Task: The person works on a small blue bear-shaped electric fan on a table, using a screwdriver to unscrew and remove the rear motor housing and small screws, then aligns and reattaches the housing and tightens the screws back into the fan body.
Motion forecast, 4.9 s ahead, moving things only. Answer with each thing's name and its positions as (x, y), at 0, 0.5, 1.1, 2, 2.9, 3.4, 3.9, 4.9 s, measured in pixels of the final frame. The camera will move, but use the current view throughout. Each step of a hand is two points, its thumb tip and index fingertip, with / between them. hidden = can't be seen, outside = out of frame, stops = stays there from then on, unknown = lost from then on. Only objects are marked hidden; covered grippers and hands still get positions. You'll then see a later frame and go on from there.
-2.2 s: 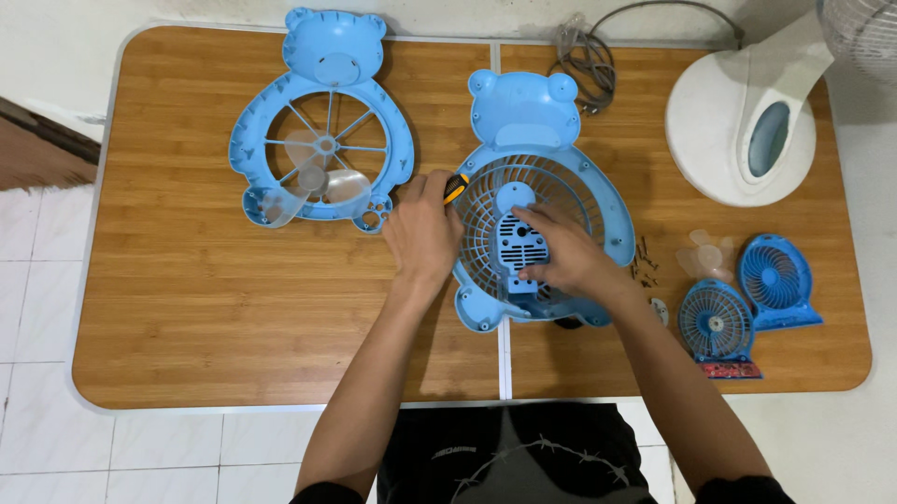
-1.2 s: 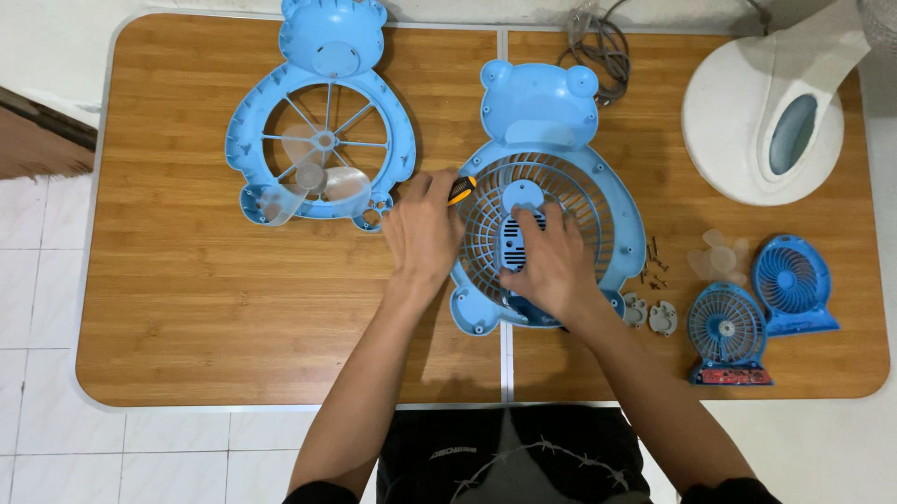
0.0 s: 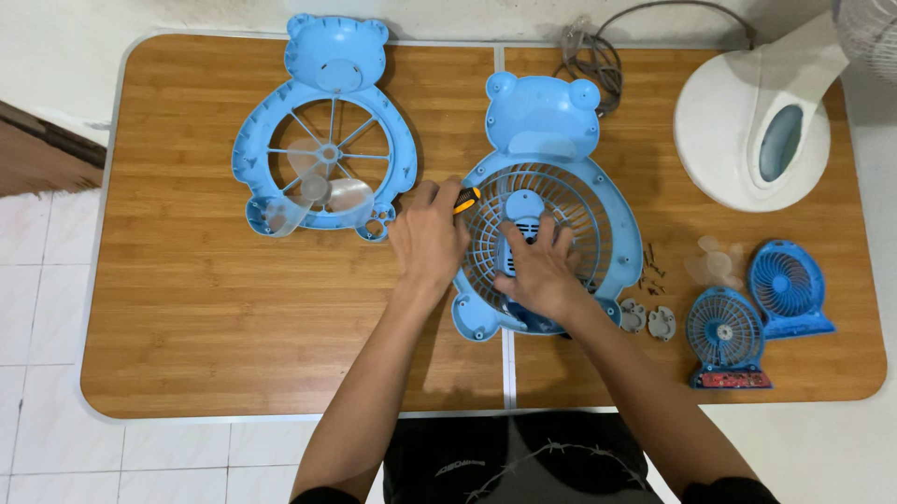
black and orange screwdriver: (465, 202) (466, 202) (528, 244) (520, 241) stops
left hand: (455, 217)/(457, 185) (456, 214)/(459, 191) (520, 266)/(519, 231) (511, 272)/(510, 226) (506, 273)/(504, 223) stops
right hand: (498, 285)/(503, 224) (497, 285)/(497, 226) (554, 289)/(545, 205) (555, 277)/(544, 209) (552, 279)/(544, 209) (552, 276)/(545, 208) (548, 279)/(541, 209) (509, 271)/(539, 205)

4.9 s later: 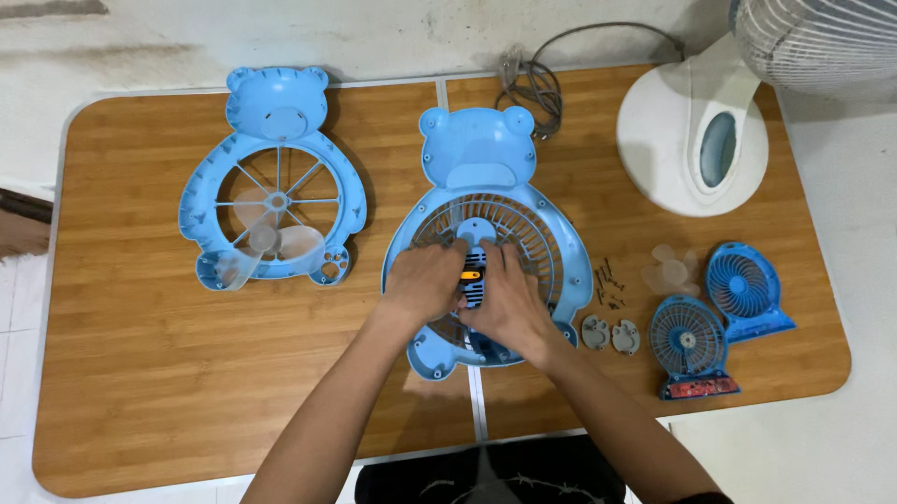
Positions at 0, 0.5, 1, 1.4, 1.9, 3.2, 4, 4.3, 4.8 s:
black and orange screwdriver: (467, 276) (467, 274) (471, 272) (476, 273) (472, 254) (629, 259) (622, 261) (616, 255) (593, 236)
left hand: (460, 303)/(457, 253) (457, 307)/(455, 259) (459, 304)/(454, 266) (459, 291)/(466, 248) (481, 275)/(476, 229) (634, 278)/(629, 248) (626, 276)/(630, 251) (621, 271)/(622, 242) (603, 243)/(592, 215)
right hand: (462, 306)/(486, 237) (458, 310)/(488, 240) (459, 316)/(489, 237) (482, 322)/(502, 227) (515, 293)/(513, 235) (654, 292)/(649, 285) (619, 281)/(621, 280) (620, 281)/(626, 277) (645, 269)/(663, 256)

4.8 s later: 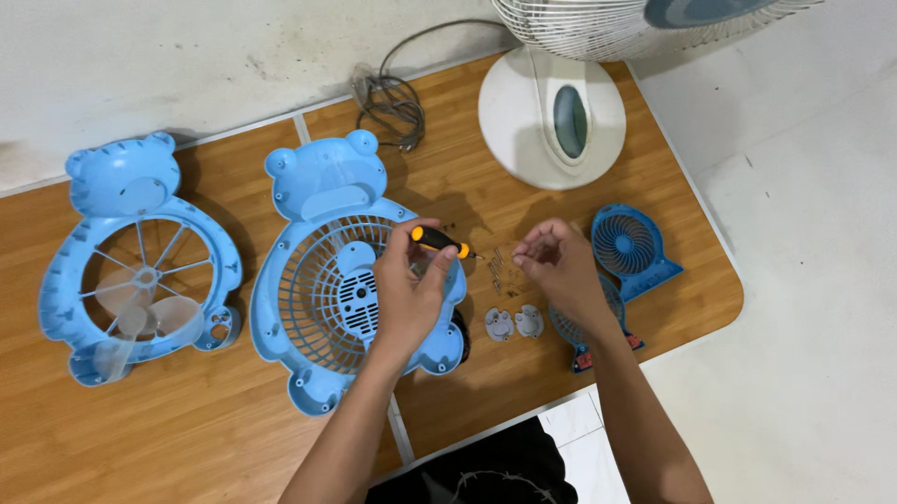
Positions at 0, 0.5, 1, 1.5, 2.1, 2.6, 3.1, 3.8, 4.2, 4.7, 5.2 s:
black and orange screwdriver: (443, 244) (409, 253) (351, 265) (288, 268) (291, 234) (310, 236) (320, 234) (320, 246) (323, 237) stops
blue slotted motor housing: (360, 298) (360, 298) (360, 298) (360, 298) (360, 298) (360, 298) (360, 298) (358, 299) (349, 295) (342, 299) (349, 304)
small dark screw: (513, 256) (465, 264) (418, 271) (354, 270) hidden hidden hidden hidden hidden hidden hidden
left hand: (453, 248)/(437, 224) (417, 258)/(400, 232) (363, 271)/(342, 241) (305, 273)/(279, 249) (299, 243)/(280, 210) (316, 247)/(303, 217) (323, 250)/(315, 217) (318, 244)/(312, 215) (320, 242)/(315, 211) (314, 252)/(320, 209) (320, 255)/(327, 210)
right hand: (517, 259)/(529, 243) (471, 268)/(479, 246) (425, 277)/(428, 253) (362, 278)/(361, 259) (335, 255)/(330, 238) (346, 251)/(346, 232) (348, 253)/(343, 233) (366, 335)/(346, 261) (351, 347)/(350, 255) (355, 341)/(340, 264) (381, 251)/(363, 232)

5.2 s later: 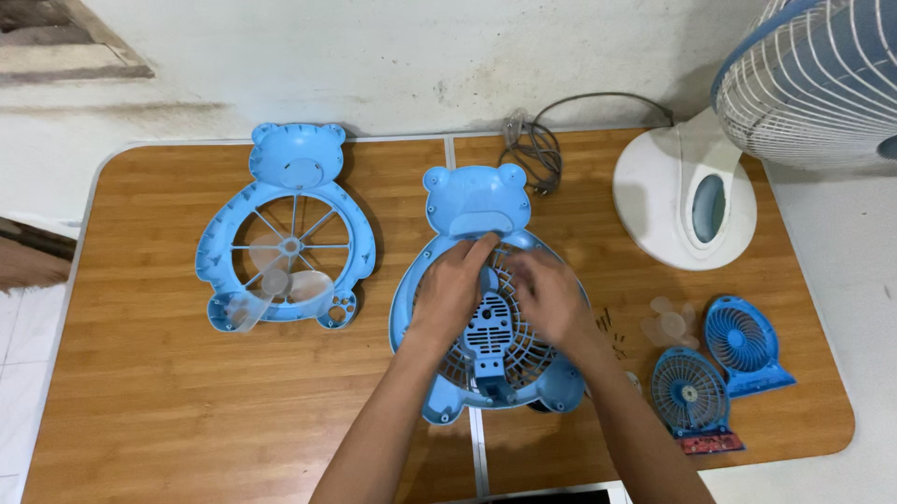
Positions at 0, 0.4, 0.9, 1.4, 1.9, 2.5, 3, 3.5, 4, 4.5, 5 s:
black and orange screwdriver: (485, 258) (487, 258) (485, 256) (485, 258) (483, 258) (491, 260) (483, 261) (485, 259) (486, 256) (621, 286) (631, 310)
left hand: (470, 274)/(494, 235) (474, 273)/(490, 243) (474, 269)/(488, 246) (489, 270)/(482, 246) (485, 273)/(481, 250) (494, 272)/(485, 251) (482, 271)/(488, 249) (489, 275)/(486, 248) (493, 260)/(487, 232) (628, 302)/(634, 266) (613, 321)/(629, 296)
right hand: (521, 283)/(507, 261) (490, 276)/(491, 238) (490, 258)/(489, 245) (484, 259)/(495, 245) (489, 262)/(486, 246) (482, 266)/(500, 252) (488, 262)/(487, 248) (488, 265)/(493, 249) (544, 259)/(548, 239) (663, 286)/(661, 278) (622, 317)/(625, 310)

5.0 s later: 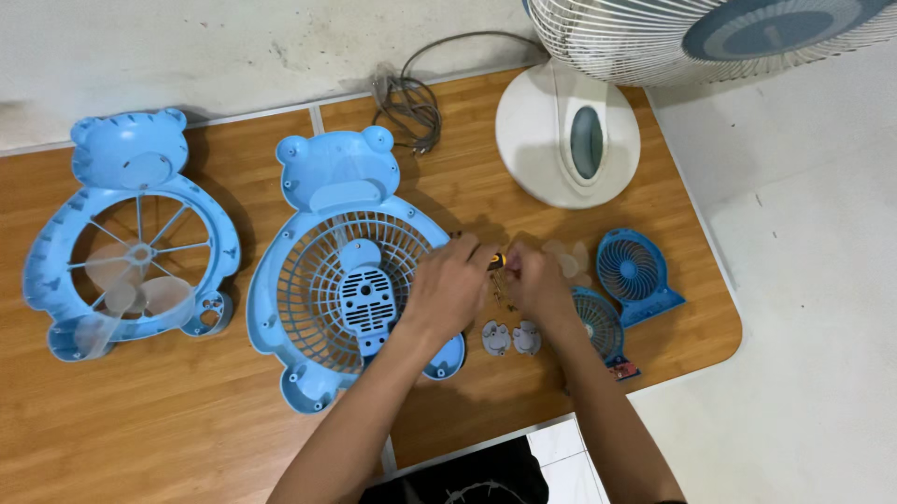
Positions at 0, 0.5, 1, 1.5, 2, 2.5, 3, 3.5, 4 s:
black and orange screwdriver: (496, 260) (489, 258) (433, 220) (347, 238) (309, 265) (299, 274) (302, 280) (325, 280) (330, 280)
small dark screw: hidden hidden (494, 247) (406, 259) (361, 279) (346, 291) (341, 297) hidden hidden
left hand: (481, 274)/(492, 246) (483, 272)/(488, 245) (438, 239)/(444, 193) (371, 250)/(351, 219) (333, 275)/(312, 242) (319, 287)/(311, 272) (319, 293)/(314, 281) (335, 297)/(324, 294) (337, 297)/(328, 291)
right hand: (511, 269)/(512, 262) (504, 271)/(511, 262) (498, 263)/(494, 250) (416, 272)/(415, 260) (369, 290)/(365, 279) (350, 299)/(349, 289) (346, 301)/(347, 294) (351, 308)/(353, 298) (357, 310)/(356, 297)

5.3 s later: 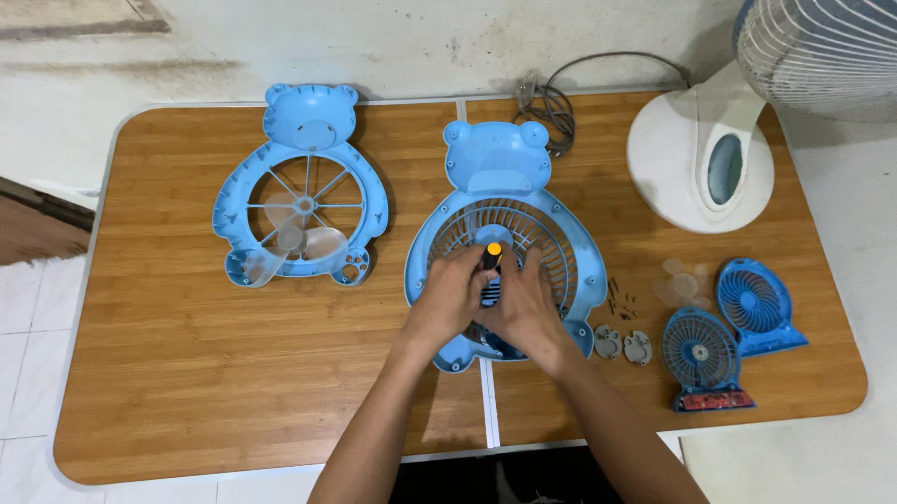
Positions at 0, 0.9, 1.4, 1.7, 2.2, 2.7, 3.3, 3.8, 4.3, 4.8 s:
right hand: (472, 311)/(499, 251) (475, 310)/(492, 254) (478, 306)/(500, 242) (478, 312)/(504, 238) (477, 307)/(501, 243) (483, 317)/(500, 239) (484, 305)/(507, 244) (490, 321)/(505, 239) (490, 319)/(506, 239) (511, 287)/(512, 228)

